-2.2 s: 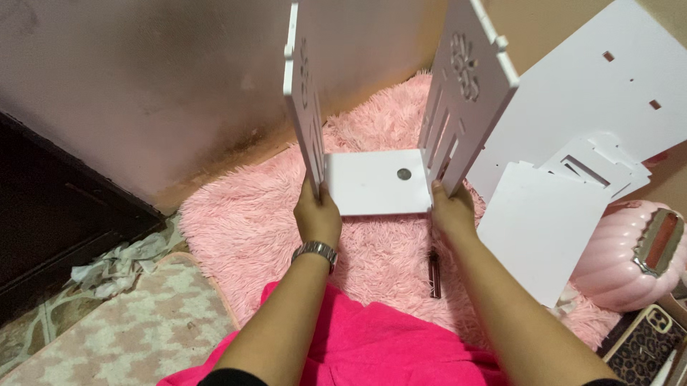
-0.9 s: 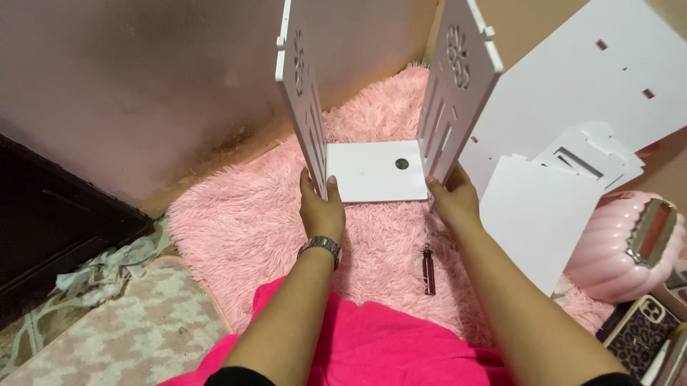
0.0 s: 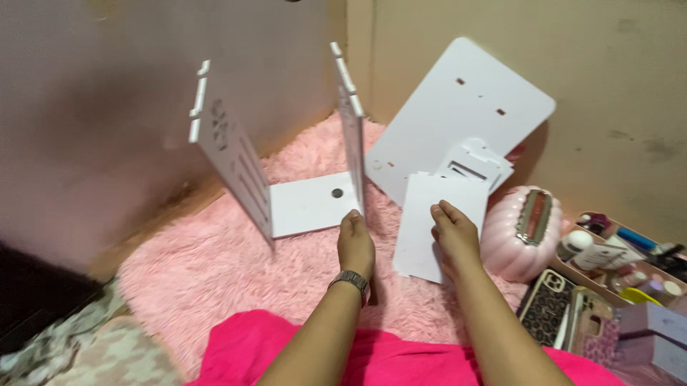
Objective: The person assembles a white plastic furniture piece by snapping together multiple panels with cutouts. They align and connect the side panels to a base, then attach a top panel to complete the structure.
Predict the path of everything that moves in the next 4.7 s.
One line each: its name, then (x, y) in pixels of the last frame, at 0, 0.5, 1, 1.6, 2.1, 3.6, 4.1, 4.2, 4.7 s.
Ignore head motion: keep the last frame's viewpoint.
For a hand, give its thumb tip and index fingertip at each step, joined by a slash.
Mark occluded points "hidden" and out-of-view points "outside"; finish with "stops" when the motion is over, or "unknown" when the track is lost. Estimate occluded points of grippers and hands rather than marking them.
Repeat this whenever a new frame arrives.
plain white shelf panel with tabs: (438, 225) (454, 225) (449, 227) (442, 228) (364, 266) (319, 289) (323, 291) stops
small crumpled white wipe: (482, 293) (482, 293) (482, 293) (482, 293) (482, 293) (482, 293) (439, 279) (427, 275) (379, 259)
left hand: (356, 213)/(356, 212) (396, 196)/(413, 207) (406, 215)/(407, 215) (396, 222)/(389, 218) (318, 245)/(323, 251) (278, 273)/(295, 283) stops
right hand: (433, 208)/(438, 203) (501, 211)/(494, 207) (488, 226)/(489, 217) (483, 215)/(484, 208) (400, 222)/(398, 214) (420, 275)/(433, 256) (469, 300)/(474, 285) (468, 290)/(469, 274) (377, 251)/(373, 241)

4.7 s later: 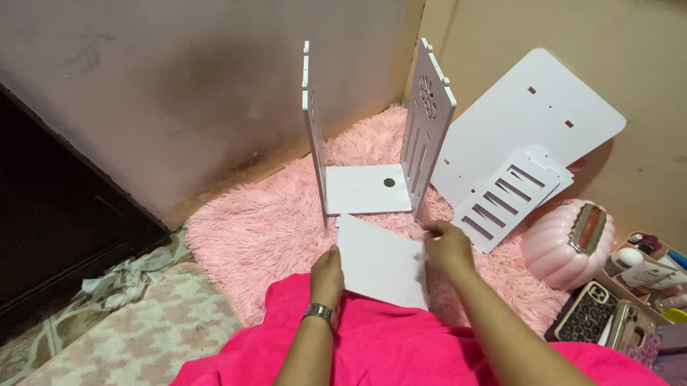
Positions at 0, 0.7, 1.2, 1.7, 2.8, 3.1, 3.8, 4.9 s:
plain white shelf panel with tabs: (382, 262) (393, 249) stops
small crumpled white wipe: (430, 240) (386, 258) (399, 259) (382, 251) hidden hidden hidden hidden
left hand: (334, 246)/(344, 254) (358, 244)/(369, 242) (365, 245)/(376, 240) (359, 244)/(373, 239) stops
right hand: (427, 234)/(423, 225) (384, 261)/(378, 245) (399, 269)/(400, 242) (387, 259)/(376, 236) (382, 246)/(372, 219) (408, 248)/(398, 221) (391, 280)/(378, 245) (420, 285)/(409, 255)

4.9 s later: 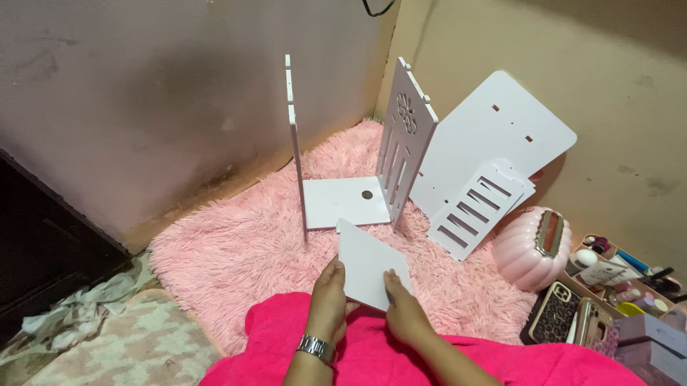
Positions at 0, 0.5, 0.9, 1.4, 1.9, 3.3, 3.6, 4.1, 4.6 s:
small crumpled white wipe: hidden hidden (381, 265) (380, 277) (359, 244) (359, 238) (383, 255) (380, 273) (347, 230)
left hand: (338, 264)/(348, 256) (338, 264)/(346, 257) (342, 259)/(341, 251) (339, 258)/(338, 250) (345, 277)/(337, 254) (341, 283)/(337, 255) stops
right hand: (398, 304)/(386, 273) (368, 274)/(351, 241) (385, 266)/(380, 246) (382, 287)/(380, 268) (359, 254)/(355, 239) (361, 246)/(357, 233) (388, 258)/(384, 247) (385, 283)/(380, 269) (357, 255)/(350, 237)

